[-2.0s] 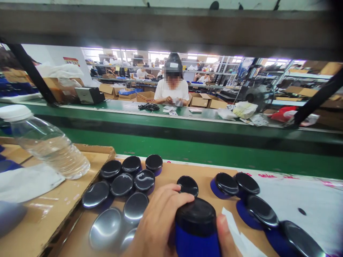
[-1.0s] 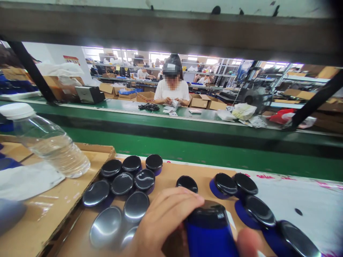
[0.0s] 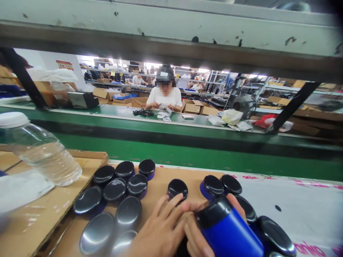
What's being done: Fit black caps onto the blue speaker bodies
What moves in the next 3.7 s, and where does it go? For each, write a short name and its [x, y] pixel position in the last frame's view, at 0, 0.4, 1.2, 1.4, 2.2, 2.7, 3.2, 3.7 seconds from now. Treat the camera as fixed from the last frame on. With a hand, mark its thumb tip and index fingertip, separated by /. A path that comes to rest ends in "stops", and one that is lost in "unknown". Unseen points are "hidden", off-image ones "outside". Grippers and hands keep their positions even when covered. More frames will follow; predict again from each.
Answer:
blue speaker body with black cap: [228, 230] [200, 187] [180, 148] [204, 190] [191, 185] [193, 190] [191, 190] [173, 150]
blue speaker body with black cap: [184, 247] [181, 247] [122, 205] [118, 204] [130, 199] [135, 200] [135, 200] [128, 203]
left hand: [184, 233]/[194, 216] [187, 247]/[186, 227] [138, 177]/[151, 175] [140, 179]/[149, 177] [147, 179]/[153, 182] [146, 181]/[153, 173] [147, 182]/[153, 175] [145, 178]/[156, 184]
right hand: [222, 190]/[186, 207] [208, 176]/[196, 172] [184, 137]/[175, 136] [237, 169]/[183, 162] [226, 175]/[174, 161] [240, 208]/[172, 175] [221, 198]/[171, 176] [170, 149]/[176, 140]

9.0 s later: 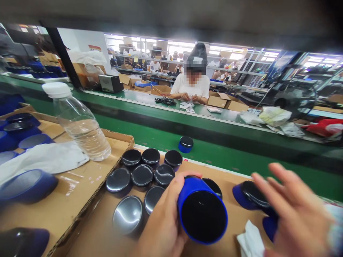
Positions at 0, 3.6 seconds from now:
blue speaker body with black cap: [202, 211] [237, 213]
left hand: [181, 170]/[200, 175] [198, 210]/[193, 166]

